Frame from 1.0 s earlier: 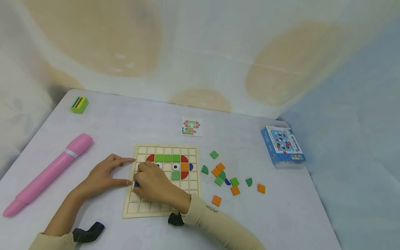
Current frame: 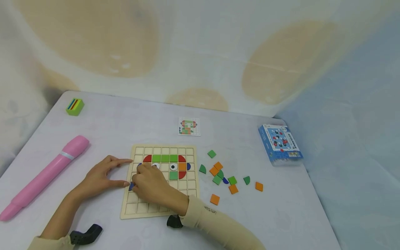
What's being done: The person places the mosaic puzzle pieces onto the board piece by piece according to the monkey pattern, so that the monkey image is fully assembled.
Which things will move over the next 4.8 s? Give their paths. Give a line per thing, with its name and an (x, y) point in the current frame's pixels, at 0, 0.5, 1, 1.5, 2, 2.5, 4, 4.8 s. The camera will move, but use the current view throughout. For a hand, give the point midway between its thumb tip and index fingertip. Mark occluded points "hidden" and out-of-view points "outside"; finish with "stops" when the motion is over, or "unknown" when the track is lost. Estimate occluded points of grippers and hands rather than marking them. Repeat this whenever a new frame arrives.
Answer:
green quarter-circle tile: (202, 169) (202, 169) (202, 168) (202, 167) (202, 168) (203, 167) (144, 186) (144, 186)
right hand: (136, 186) (136, 185) (187, 169) (202, 171) (203, 171) (203, 169) (145, 188) (157, 183)

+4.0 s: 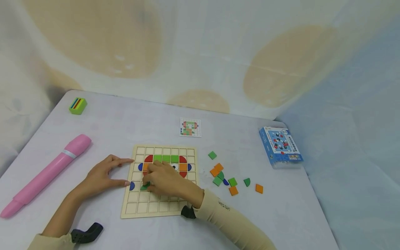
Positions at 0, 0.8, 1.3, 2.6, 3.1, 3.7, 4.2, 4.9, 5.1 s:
orange square tile: (214, 172) (214, 172) hidden (214, 172) (211, 171) (163, 184) (155, 186) stops
right hand: (146, 188) (158, 183) (202, 168) (217, 173) (213, 173) (167, 185) (157, 187) (198, 168) (218, 166)

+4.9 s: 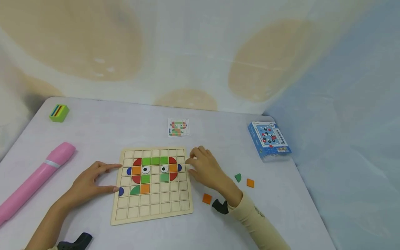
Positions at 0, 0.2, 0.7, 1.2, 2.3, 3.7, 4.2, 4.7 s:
orange square tile: (211, 166) (211, 166) (212, 166) (202, 168) (155, 187) stops
right hand: (189, 167) (208, 164) (215, 167) (204, 169) (157, 187) (218, 180) stops

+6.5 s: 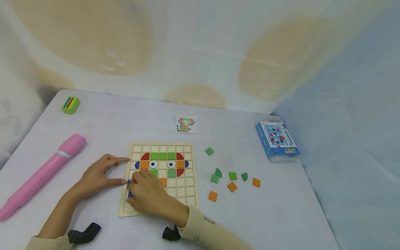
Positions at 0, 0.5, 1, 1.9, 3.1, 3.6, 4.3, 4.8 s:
lime green square tile: (233, 176) (233, 176) (233, 176) (233, 176) (224, 174) (174, 183) (140, 195) (140, 195)
right hand: (131, 195) (133, 195) (132, 194) (183, 176) (226, 177) (177, 184) (143, 194) (143, 194)

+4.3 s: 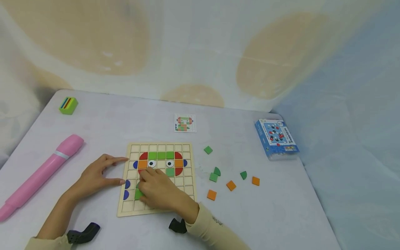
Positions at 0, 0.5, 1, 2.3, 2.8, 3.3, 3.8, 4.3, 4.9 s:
green square tile: (213, 177) (213, 177) (213, 177) (213, 177) (208, 177) (173, 184) (152, 192) (149, 193) (149, 193)
right hand: (142, 194) (141, 194) (172, 185) (214, 179) (209, 179) (174, 185) (154, 192) (153, 195) (152, 191)

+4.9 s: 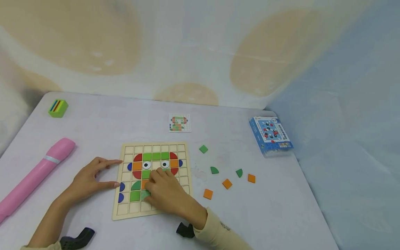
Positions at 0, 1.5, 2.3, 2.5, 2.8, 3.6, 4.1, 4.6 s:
orange square tile: (227, 183) (175, 188) (154, 194) stops
green quarter-circle tile: (239, 172) (239, 172) (239, 172) (239, 172) (239, 172) (240, 171) (197, 182) (168, 192)
right hand: (148, 193) (177, 187) (157, 193) (159, 193) (193, 180) (239, 174) (198, 183) (167, 193)

